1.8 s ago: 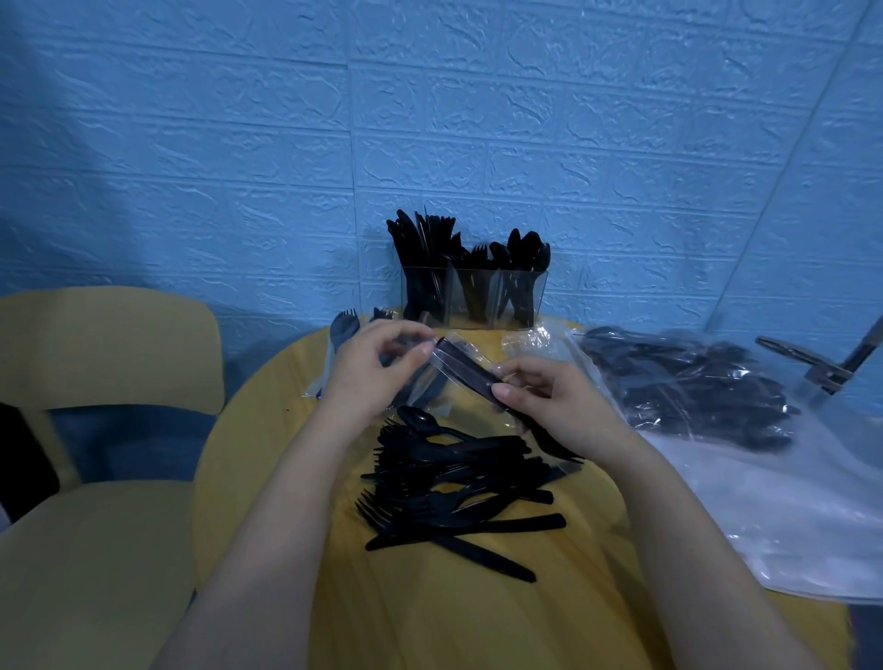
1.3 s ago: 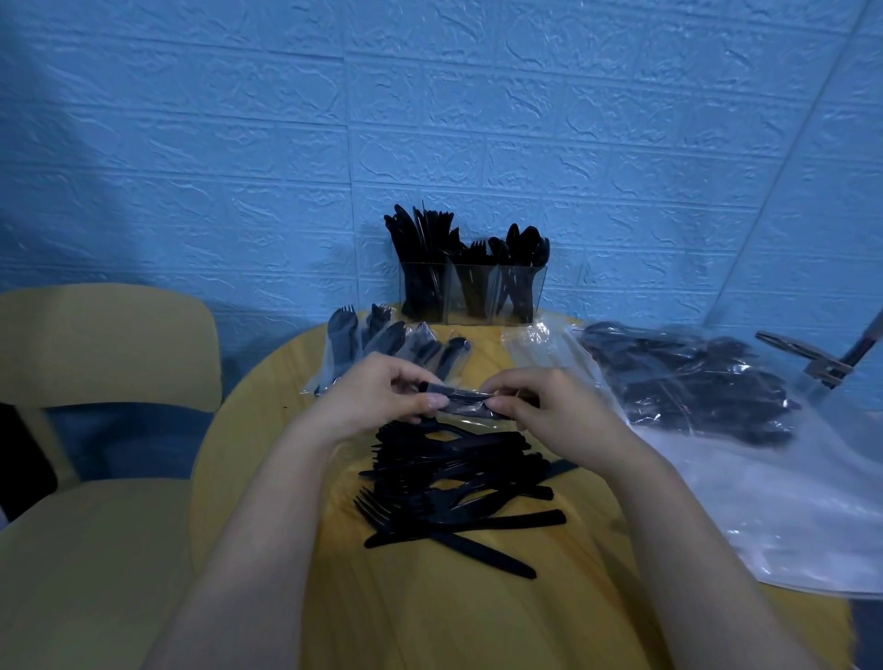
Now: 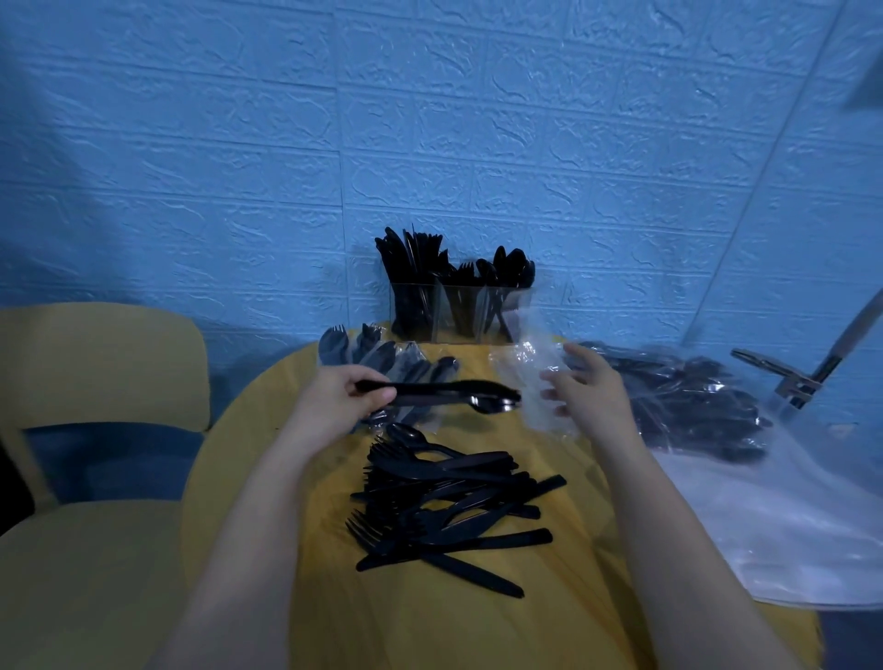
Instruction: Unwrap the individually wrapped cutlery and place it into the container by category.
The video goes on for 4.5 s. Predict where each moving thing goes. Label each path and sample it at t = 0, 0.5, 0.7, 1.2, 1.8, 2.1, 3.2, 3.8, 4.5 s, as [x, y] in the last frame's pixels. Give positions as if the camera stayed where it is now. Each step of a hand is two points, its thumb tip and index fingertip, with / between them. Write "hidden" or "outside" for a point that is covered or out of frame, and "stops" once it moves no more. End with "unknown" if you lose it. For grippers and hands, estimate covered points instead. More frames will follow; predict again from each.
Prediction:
black plastic cutlery set: [441, 394] [450, 439] stops
clear plastic wrapper: [538, 352] [522, 363] hidden hidden hidden hidden hidden hidden hidden
black plastic knife and fork: [410, 376] [410, 376] [410, 376] [437, 333] [447, 374] [439, 385] [450, 370] [456, 354] [470, 361]
clear plastic wrapper: [410, 373] [410, 373] [410, 373] [441, 324] [450, 364] [435, 379] [443, 367] [452, 351] [470, 358]
left hand: [394, 390]/[398, 388] [425, 417]/[413, 431] [386, 393]/[368, 394] [410, 377]/[408, 374] [408, 339]/[405, 306] [404, 340]/[397, 308] [380, 346]/[380, 353] [359, 341]/[368, 337] [406, 364]/[418, 357]
right hand: [553, 370]/[562, 344] [516, 373]/[521, 348] [466, 373]/[465, 362] [444, 358]/[439, 355] [448, 370]/[435, 365] [437, 383]/[420, 381] [462, 380]/[462, 376] [508, 347]/[510, 341] [525, 335]/[513, 336]

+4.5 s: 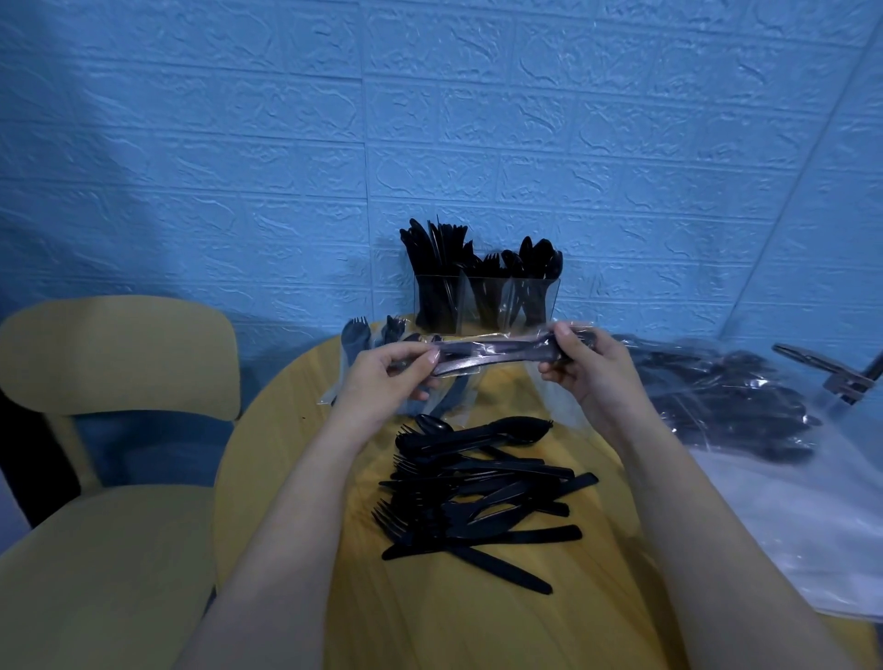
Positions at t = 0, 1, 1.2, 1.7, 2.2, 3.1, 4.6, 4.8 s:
black plastic knife and fork: [497, 352] [490, 354] [471, 360] [464, 358] [445, 358] [503, 463] stops
black plastic spoon: hidden hidden hidden hidden [561, 334] [509, 367] hidden hidden
clear plastic wrapper: [497, 349] [501, 343] [495, 351] [503, 349] [566, 335] [512, 358] [536, 358] hidden
black plastic cutlery set: [454, 392] [454, 392] [454, 392] [454, 392] [454, 392] hidden [469, 374] [469, 370]
clear plastic wrapper: [454, 392] [454, 392] [454, 392] [454, 392] [454, 392] hidden [469, 374] [469, 370]
left hand: [432, 355]/[444, 348] [421, 358]/[430, 352] [431, 363]/[442, 346] [422, 362]/[424, 353] [398, 364]/[404, 360] [456, 391]/[440, 379] [467, 398]/[448, 389] [451, 392]/[447, 378]
right hand: [554, 326]/[541, 327] [570, 322]/[558, 325] [548, 335]/[539, 330] [567, 330]/[559, 327] [639, 318]/[635, 324] [582, 328]/[570, 333] [506, 377]/[505, 372] [509, 379]/[507, 374]

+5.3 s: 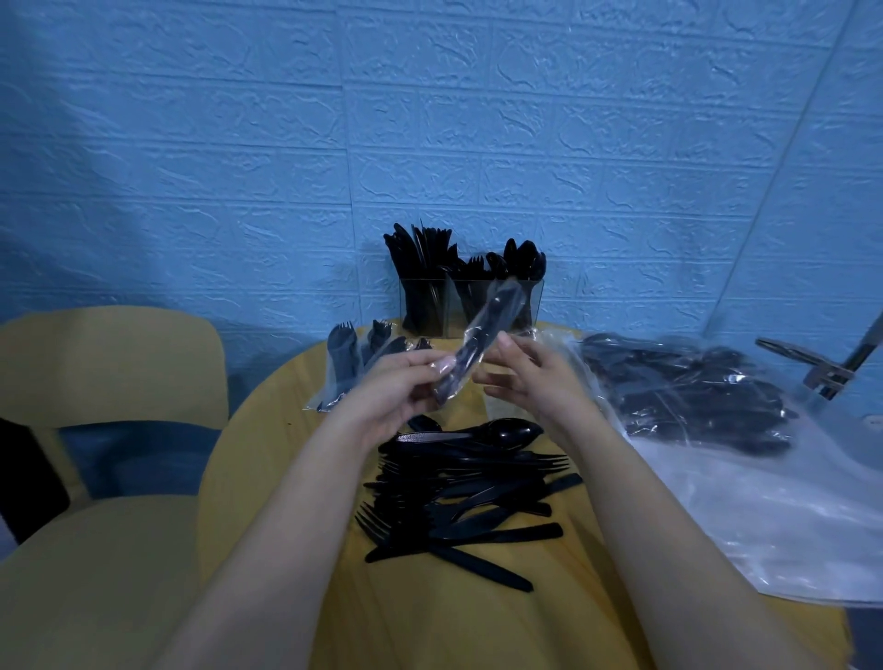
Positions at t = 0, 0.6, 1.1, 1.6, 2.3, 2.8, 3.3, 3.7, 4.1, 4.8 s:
black plastic cutlery set: [479, 338] [506, 331] [486, 343] [479, 350] [480, 337] [490, 337] [493, 337] [470, 347] [462, 359] [418, 356]
clear plastic wrapper: [479, 338] [498, 327] [484, 339] [476, 345] [479, 331] [489, 332] [493, 333] [488, 339] [482, 351] [562, 317]
left hand: [452, 371]/[466, 360] [454, 359]/[449, 341] [440, 337]/[444, 323] [420, 329]/[431, 322] [403, 357]/[400, 342] [424, 346]/[439, 341] [428, 362]/[439, 336] [426, 360]/[434, 343] [416, 372]/[424, 363] [375, 362]/[379, 367]
right hand: [493, 340]/[487, 341] [505, 325]/[512, 325] [493, 336]/[497, 334] [485, 344]/[490, 348] [548, 310]/[549, 311] [558, 317]/[556, 318] [559, 318]/[556, 319] [542, 323]/[538, 326] [532, 329]/[521, 329] [627, 315]/[625, 316]

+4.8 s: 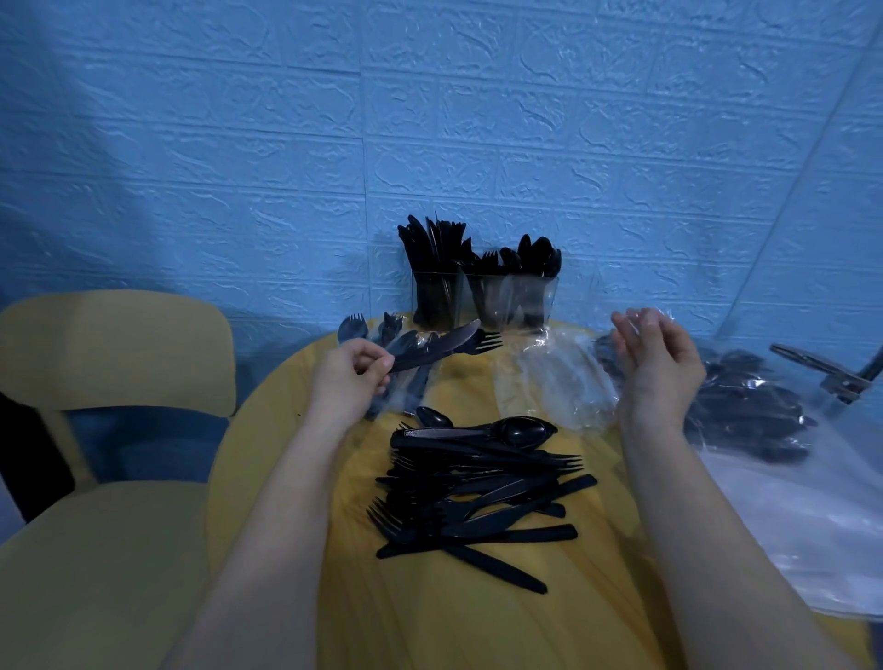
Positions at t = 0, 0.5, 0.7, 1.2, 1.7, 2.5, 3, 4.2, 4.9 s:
black plastic cutlery set: [435, 349] [456, 409] stops
clear plastic wrapper: [579, 315] [538, 358] [532, 348] hidden hidden hidden hidden hidden hidden
black plastic cutlery set: hidden [397, 353] [397, 353] [388, 366] [413, 339] [542, 303] [535, 304] [476, 330] [474, 377]
clear plastic wrapper: hidden [397, 353] [397, 353] [389, 366] [413, 340] [538, 306] [532, 304] [531, 319] [565, 324]
left hand: [387, 355]/[391, 360] [446, 403]/[434, 409] [403, 361]/[395, 372] [363, 385]/[359, 379] [403, 342]/[416, 336] [462, 355]/[462, 364] [464, 352]/[464, 340] [423, 349]/[424, 340] [427, 369]/[427, 368]
right hand: [647, 315]/[645, 316] [521, 377]/[521, 380] [521, 365]/[522, 373] [514, 366]/[513, 372] [476, 354]/[465, 363] [513, 321]/[517, 326] [502, 328]/[503, 329] [598, 312]/[588, 314] [586, 329]/[586, 313]

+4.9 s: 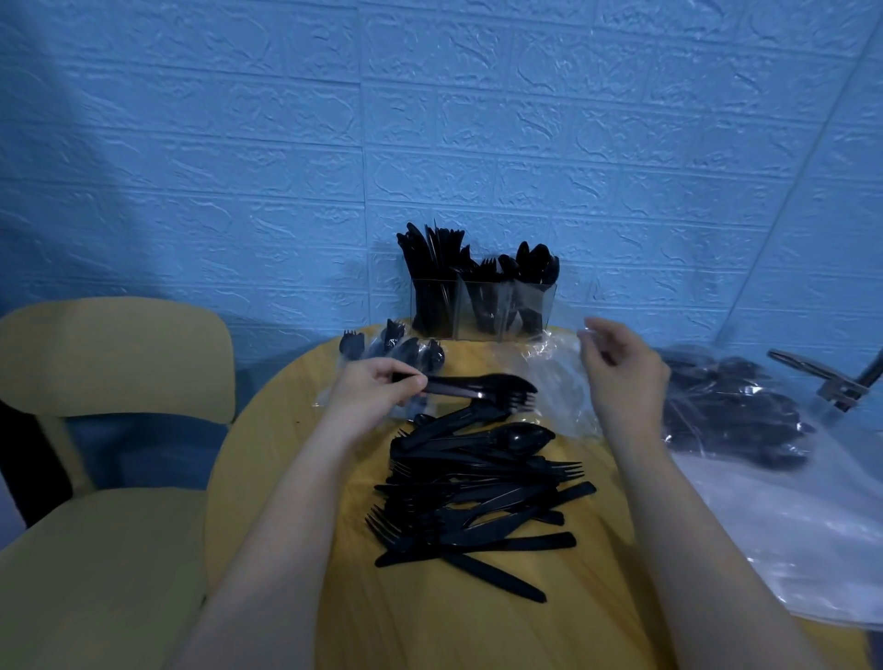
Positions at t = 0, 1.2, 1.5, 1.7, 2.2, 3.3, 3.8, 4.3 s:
black plastic cutlery set: [472, 385] [480, 407] stops
clear plastic wrapper: [563, 332] [524, 353] hidden hidden hidden hidden hidden hidden
black plastic cutlery set: hidden [385, 347] [469, 333] [484, 361] [489, 366] [494, 352] [501, 341] [502, 343]
clear plastic wrapper: hidden [388, 343] [474, 328] [484, 357] [489, 360] [494, 350] [501, 337] [502, 338]
left hand: [425, 376]/[426, 375] [363, 363]/[367, 358] [432, 361]/[435, 349] [446, 373]/[449, 359] [439, 365]/[441, 353] [421, 358]/[417, 345] [430, 353]/[445, 337] [431, 355]/[444, 341]
right hand: [583, 336]/[584, 321] [502, 375]/[495, 371] [490, 339]/[487, 335] [528, 322]/[522, 326] [546, 325]/[539, 324] [551, 339]/[551, 344] [566, 324]/[559, 326] [569, 323]/[561, 325]

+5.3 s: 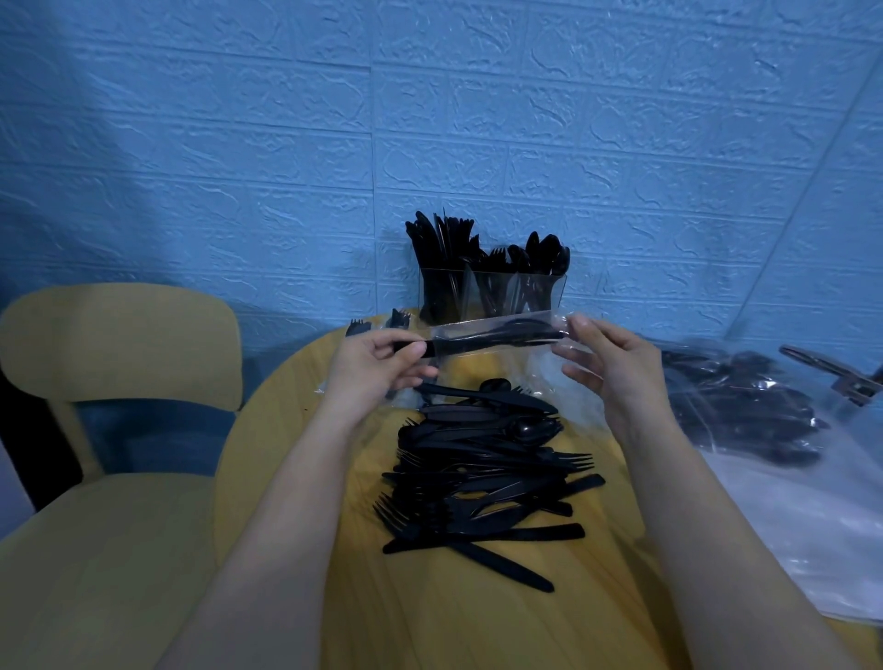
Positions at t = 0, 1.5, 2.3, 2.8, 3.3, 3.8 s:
black plastic cutlery set: [480, 338] [487, 401] stops
clear plastic wrapper: [504, 332] [533, 346] [521, 341] hidden hidden hidden
black plastic knife and fork: hidden [389, 335] [431, 298] [485, 355] [487, 354] [497, 332]
clear wrapper with black spoon: hidden [389, 335] [433, 295] [485, 351] [487, 351] [495, 328]
left hand: [424, 345]/[428, 340] [387, 353]/[387, 350] [376, 329]/[377, 319] [421, 351]/[434, 341] [420, 328]/[432, 321] [414, 336]/[408, 332]
right hand: [573, 316]/[565, 316] [531, 352]/[537, 357] [523, 336]/[521, 327] [540, 341]/[533, 332] [543, 350]/[535, 355] [568, 325]/[569, 329]

